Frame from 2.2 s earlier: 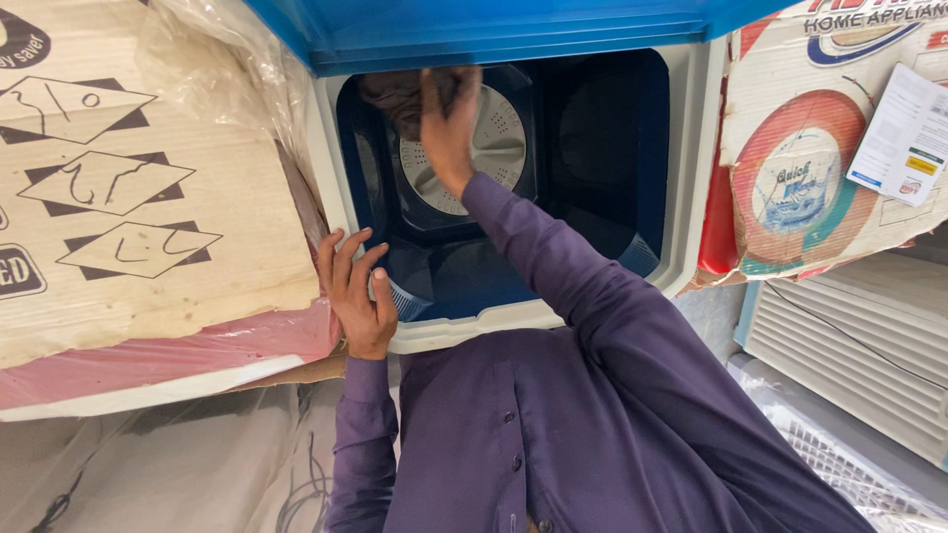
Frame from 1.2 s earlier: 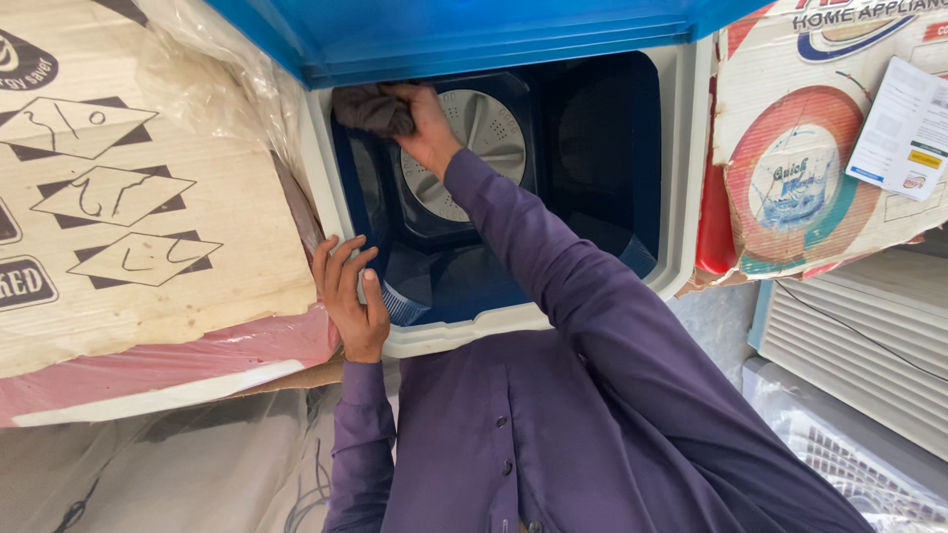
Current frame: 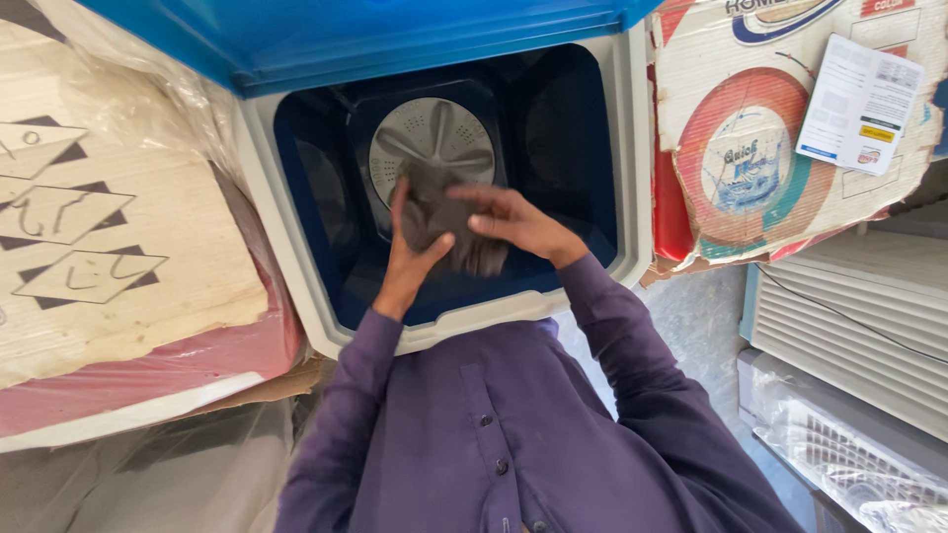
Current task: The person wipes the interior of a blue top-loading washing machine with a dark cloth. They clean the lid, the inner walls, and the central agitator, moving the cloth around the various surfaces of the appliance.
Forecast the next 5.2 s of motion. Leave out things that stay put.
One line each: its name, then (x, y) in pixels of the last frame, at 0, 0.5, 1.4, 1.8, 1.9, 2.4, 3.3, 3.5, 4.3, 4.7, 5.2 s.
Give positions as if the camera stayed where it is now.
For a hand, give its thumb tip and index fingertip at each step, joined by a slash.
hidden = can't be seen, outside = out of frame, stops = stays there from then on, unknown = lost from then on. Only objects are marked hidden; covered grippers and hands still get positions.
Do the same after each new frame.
dark grey-brown cloth: (449, 219) (579, 228) (576, 98) (545, 199) (547, 209) (561, 103) (382, 258) (461, 257) (353, 182) (343, 149) (374, 234)
left hand: (450, 238)/(414, 194) (582, 234)/(572, 216) (575, 84)/(571, 71) (562, 188)/(553, 179) (561, 191)/(552, 183) (559, 80)/(549, 71) (456, 241)/(448, 220) (469, 249)/(461, 224) (356, 203)/(351, 171) (354, 190)/(346, 150) (381, 234)/(379, 204)
right hand: (477, 213)/(461, 187) (611, 124)/(598, 115) (599, 120)/(585, 116) (597, 125)/(585, 126) (596, 126)/(584, 126) (594, 130)/(583, 130) (585, 138)/(582, 138) (587, 138)/(583, 138) (588, 133)/(586, 134) stops

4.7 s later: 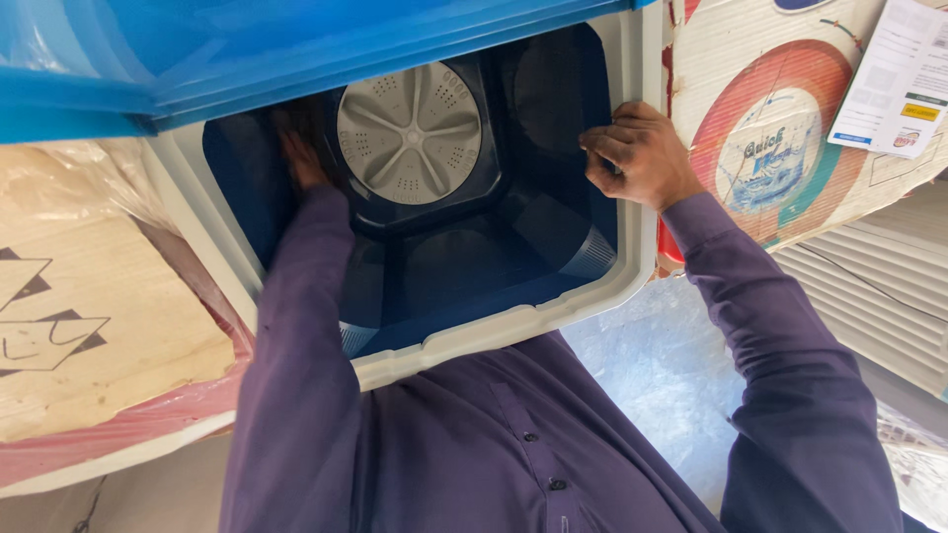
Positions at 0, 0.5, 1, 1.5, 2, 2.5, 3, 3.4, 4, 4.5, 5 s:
dark grey-brown cloth: (308, 136) (355, 228) (336, 177) (365, 174) (372, 127) (348, 199) (493, 187) (488, 132) (390, 81) (348, 155) (452, 227)
left hand: (326, 182)/(312, 137) (362, 229)/(357, 194) (360, 210)/(340, 170) (375, 184)/(376, 165) (378, 133)/(374, 112) (382, 214)/(373, 208) (506, 199)/(499, 200) (513, 160)/(502, 130) (390, 79)/(370, 70) (362, 176)/(351, 181) (465, 202)/(462, 208)
right hand: (590, 149)/(588, 149) (594, 143)/(591, 145) (593, 143)/(590, 140) (595, 158)/(590, 154) (584, 177)/(579, 171) (583, 185)/(575, 183) (579, 183)/(569, 182) (584, 180)/(577, 184) (578, 168)/(567, 171) (580, 165)/(570, 166) (585, 167)/(575, 168)

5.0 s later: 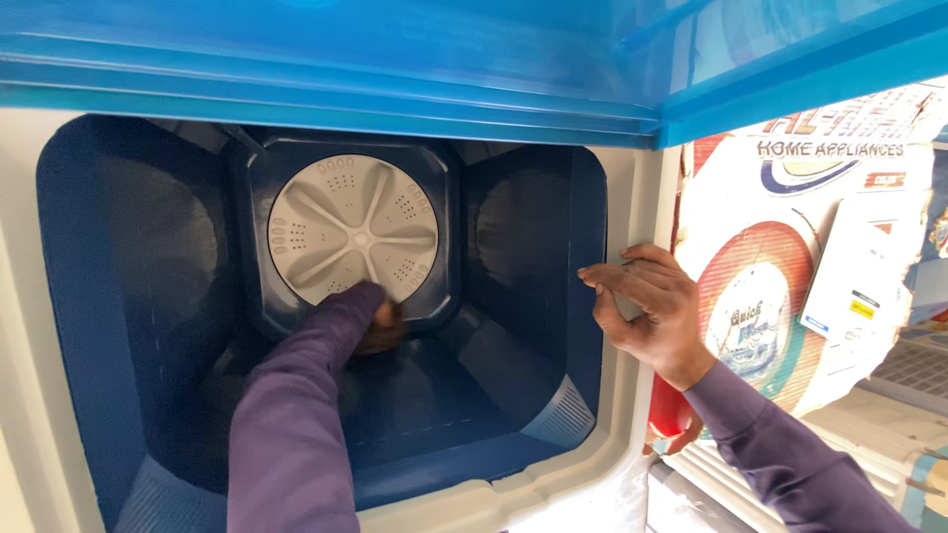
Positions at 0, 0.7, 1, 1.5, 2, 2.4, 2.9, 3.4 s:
dark grey-brown cloth: (382, 329) (542, 188) (509, 173) (443, 195) (441, 197) (458, 157) (386, 170) (243, 198)
left hand: (404, 302)/(399, 308) (568, 217)/(569, 216) (550, 166)/(552, 154) (444, 210)/(429, 179) (465, 223)/(459, 197) (487, 121)/(468, 101) (329, 44)/(362, 20) (185, 224)/(209, 172)
right hand: (599, 281)/(587, 280) (602, 283)/(591, 280) (603, 282)/(592, 278) (611, 276)/(594, 274) (607, 272)/(594, 271) (619, 278)/(600, 275) (637, 284)/(628, 287) (630, 305)/(619, 303)

